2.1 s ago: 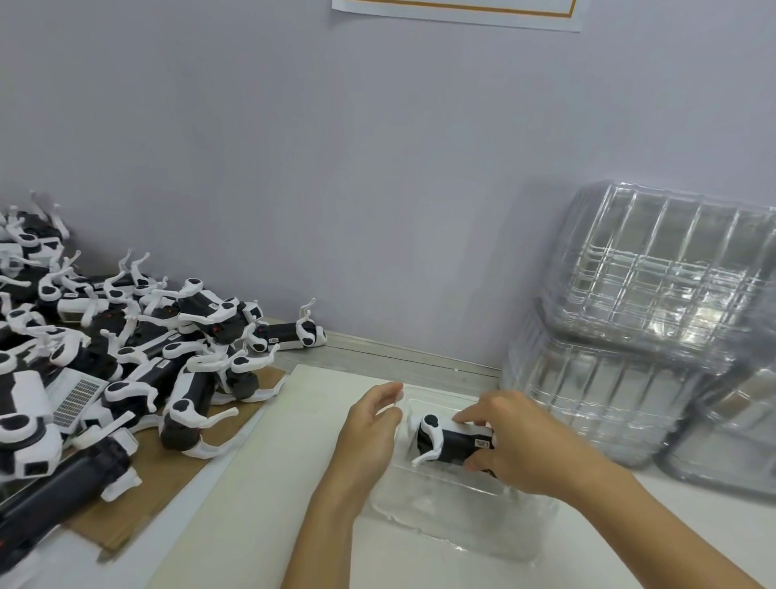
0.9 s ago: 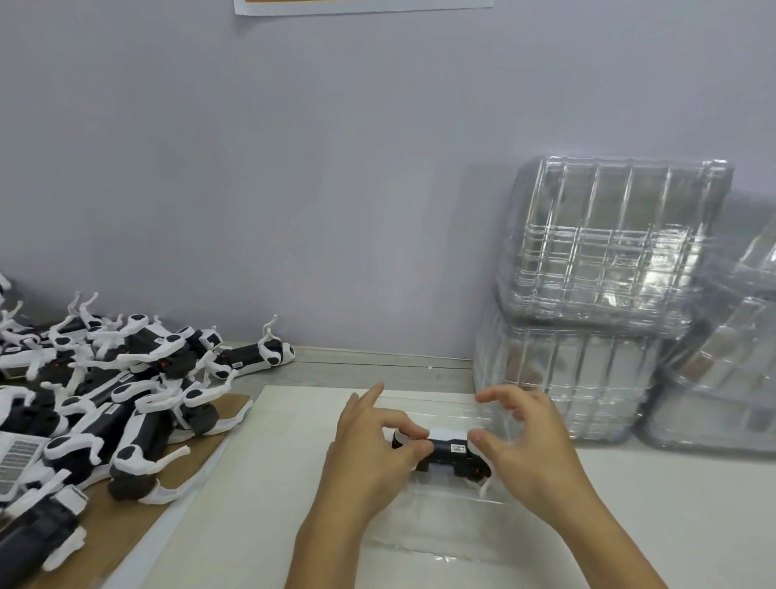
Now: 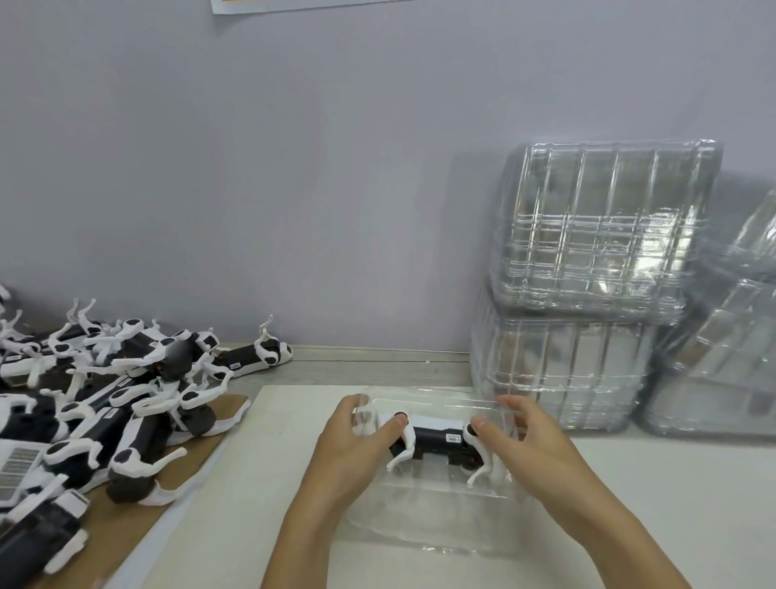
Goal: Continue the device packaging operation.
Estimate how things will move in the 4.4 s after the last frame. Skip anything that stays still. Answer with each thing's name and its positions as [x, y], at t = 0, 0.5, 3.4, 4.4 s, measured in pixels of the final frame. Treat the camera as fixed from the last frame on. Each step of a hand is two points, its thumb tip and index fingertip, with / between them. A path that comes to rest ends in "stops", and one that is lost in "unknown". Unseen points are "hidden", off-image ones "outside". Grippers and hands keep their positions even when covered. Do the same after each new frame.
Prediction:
black and white robot dog: [436, 441] [433, 425] outside outside
clear plastic tray: [434, 468] [435, 448] outside outside
clear plastic tray: hidden hidden [617, 219] [593, 217]
left hand: [402, 409]/[376, 391] [407, 414]/[374, 367] [456, 412]/[466, 442] [401, 412]/[418, 413]
right hand: [470, 415]/[490, 387] [469, 429]/[491, 379] [505, 332]/[492, 331] [551, 168]/[559, 146]

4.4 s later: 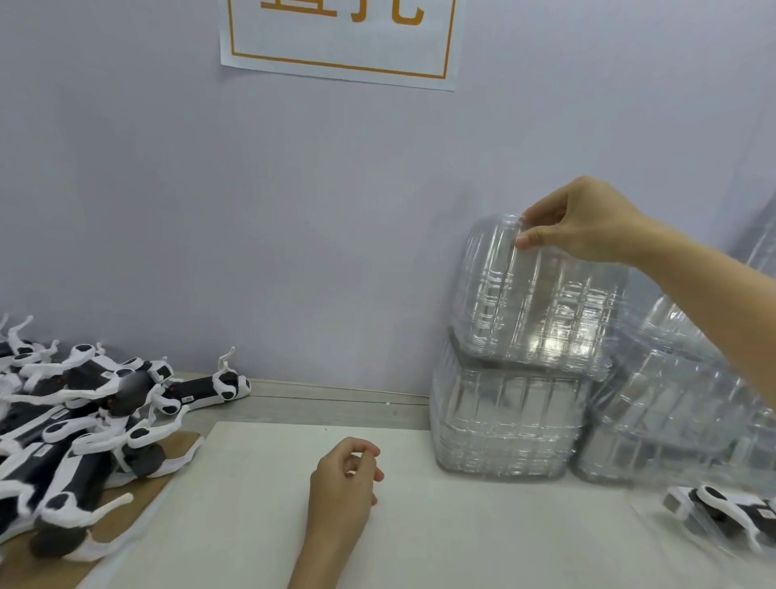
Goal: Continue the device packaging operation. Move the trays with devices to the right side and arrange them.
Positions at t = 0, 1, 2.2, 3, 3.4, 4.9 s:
clear plastic tray: [543, 289] [551, 278] [561, 251] [523, 231] [345, 434] [378, 512]
left hand: [364, 457]/[381, 458] [507, 299]/[446, 272] [492, 269]/[472, 250] [340, 311]/[354, 305] [311, 427]/[273, 411] [308, 443]/[296, 459]
right hand: [512, 244]/[518, 226] [516, 225]/[520, 213] [522, 190]/[525, 184] [438, 284]/[446, 260] [274, 533]/[280, 495] [438, 492]/[442, 465]

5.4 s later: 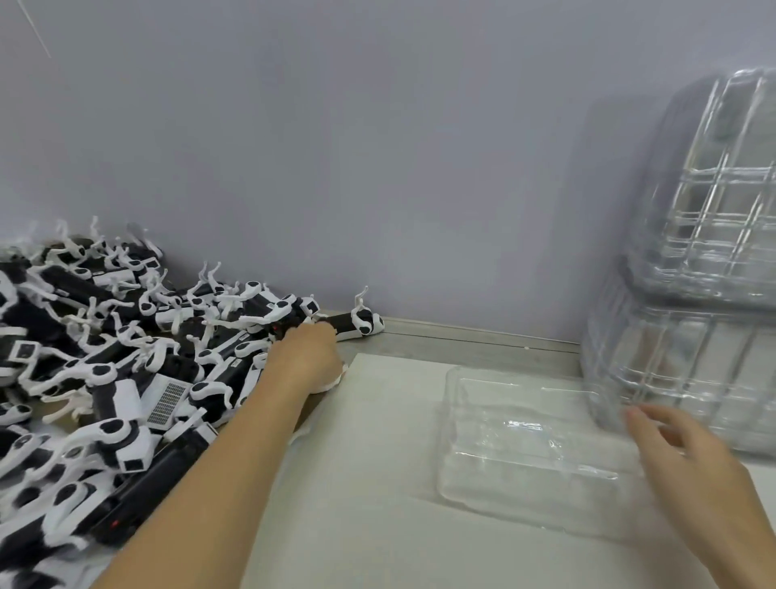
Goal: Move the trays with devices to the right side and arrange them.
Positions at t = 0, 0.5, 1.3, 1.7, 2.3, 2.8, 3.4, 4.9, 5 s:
clear plastic tray: [540, 452] [540, 452] [540, 452] [540, 452] [540, 452] [540, 452] [528, 474] stops
black and white robot dog: [281, 321] [340, 309] [596, 353] [588, 366] [576, 365] [617, 362] [528, 396] [524, 419] [526, 420]
left hand: [337, 358]/[323, 349] [320, 275]/[328, 298] [537, 343]/[556, 345] [493, 324]/[492, 301] [506, 350]/[499, 315] [462, 394]/[457, 363] [462, 390]/[467, 368] [456, 393]/[462, 364] [456, 393]/[462, 364]
right hand: [625, 404]/[620, 403] [633, 405]/[624, 393] [634, 353]/[567, 370] [568, 411]/[558, 379] [561, 416]/[568, 355] [612, 393]/[613, 373] [555, 423]/[547, 403] [549, 436]/[564, 424] [552, 445]/[542, 403]

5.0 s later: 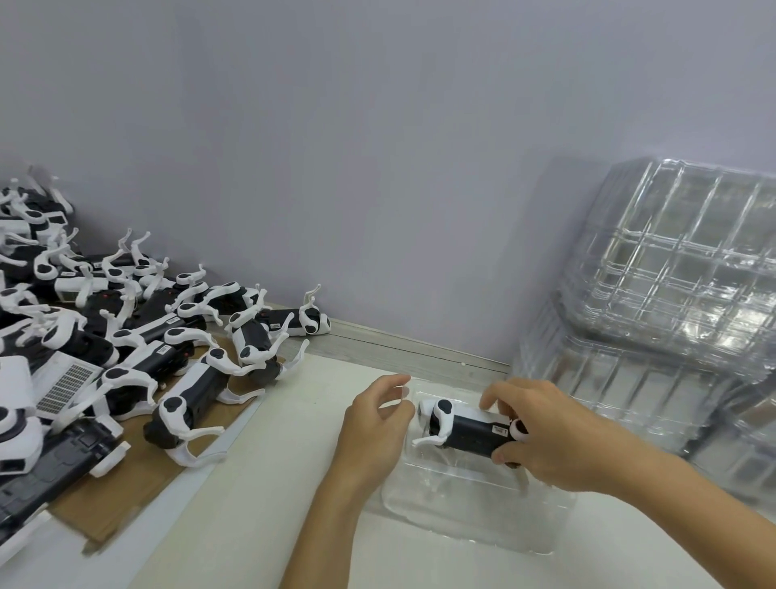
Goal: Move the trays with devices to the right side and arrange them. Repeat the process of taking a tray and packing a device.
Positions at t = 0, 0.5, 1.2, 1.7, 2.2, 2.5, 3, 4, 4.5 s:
clear plastic tray: [475, 480] [480, 479] [480, 476] [473, 478] [479, 479] [478, 475] [478, 472] [511, 461] [511, 431]
black and white robot dog: [473, 430] [476, 435] [474, 436] [471, 440] [476, 443] [479, 441] [476, 440] [509, 435] [510, 412]
left hand: [402, 401]/[411, 373] [404, 400]/[414, 373] [403, 401]/[412, 372] [406, 402]/[415, 376] [409, 399]/[418, 376] [409, 396]/[417, 377] [409, 398]/[416, 375] [466, 405]/[434, 373] [455, 403]/[425, 348]
right hand: [486, 455]/[481, 416] [492, 451]/[484, 408] [505, 434]/[520, 437] [440, 430]/[439, 450] [451, 439]/[443, 451] [432, 439]/[433, 458] [442, 425]/[451, 449] [535, 431]/[556, 416] [544, 423]/[571, 411]

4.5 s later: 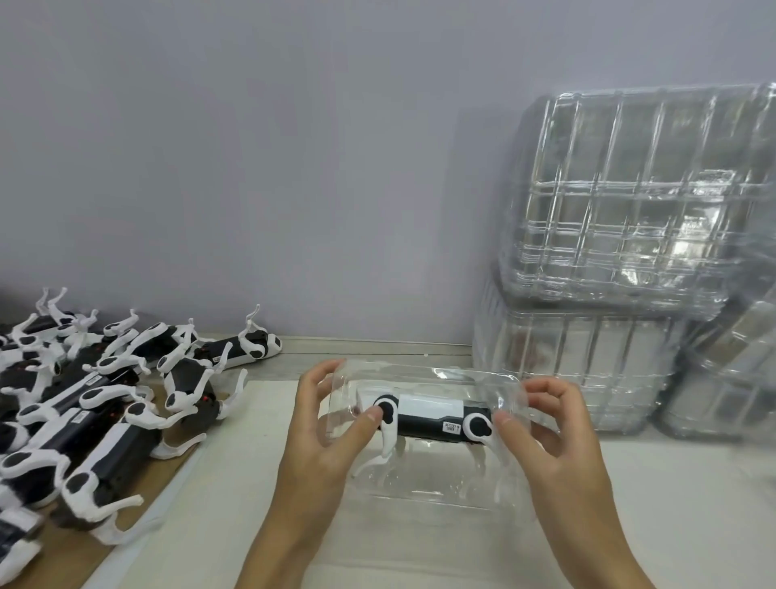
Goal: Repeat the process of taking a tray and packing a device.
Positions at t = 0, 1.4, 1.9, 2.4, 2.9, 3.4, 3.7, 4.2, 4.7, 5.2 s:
clear plastic tray: [427, 443] [737, 534] [751, 514] [763, 497] [773, 482] stops
black and white robot dog: [430, 418] [708, 487] [729, 481] [745, 476] [757, 473] stops
clear plastic tray: hidden [648, 193] [648, 193] [648, 193] [648, 193] [648, 193] [647, 193] [651, 166] [657, 144] [649, 189]
left hand: [376, 417]/[347, 358] [501, 431]/[500, 409] unknown
right hand: [490, 413]/[514, 395] [533, 364]/[521, 357] unknown

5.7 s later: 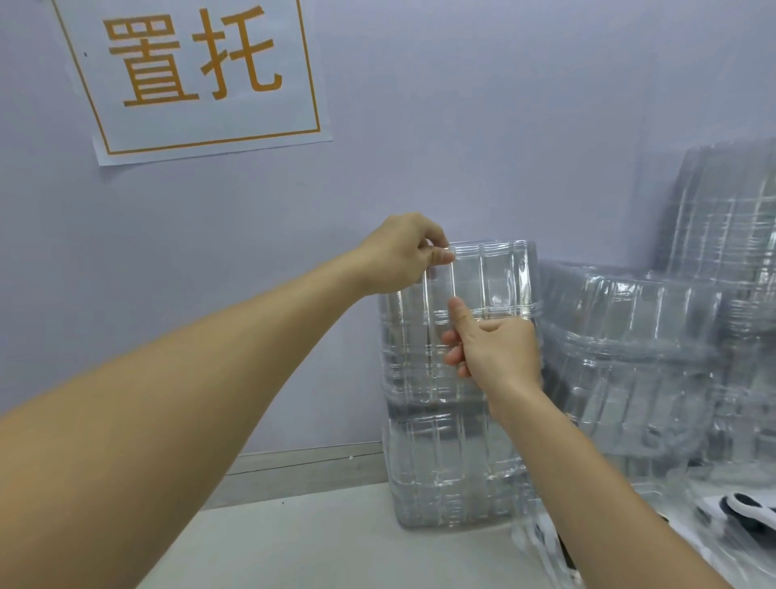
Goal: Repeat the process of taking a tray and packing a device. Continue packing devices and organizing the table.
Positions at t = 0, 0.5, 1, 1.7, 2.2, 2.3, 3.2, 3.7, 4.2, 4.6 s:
clear plastic tray: [461, 316] [459, 309] [457, 289] [269, 172] [281, 481] [283, 493] outside outside [350, 562] [352, 567]
left hand: [450, 252]/[447, 260] [446, 246]/[447, 255] [442, 229]/[443, 239] [283, 250]/[278, 245] [279, 534]/[280, 519] [281, 549]/[285, 534] [321, 540]/[303, 502] [274, 568]/[266, 523] [279, 532]/[264, 496] [275, 535]/[268, 501]
right hand: [454, 291]/[444, 337] [451, 298]/[443, 343] [451, 306]/[445, 343] [457, 314]/[440, 348] [396, 482]/[383, 473] [407, 507]/[393, 492] [403, 561]/[411, 530] outside/[407, 521] [409, 554]/[419, 505] [405, 539]/[419, 498]

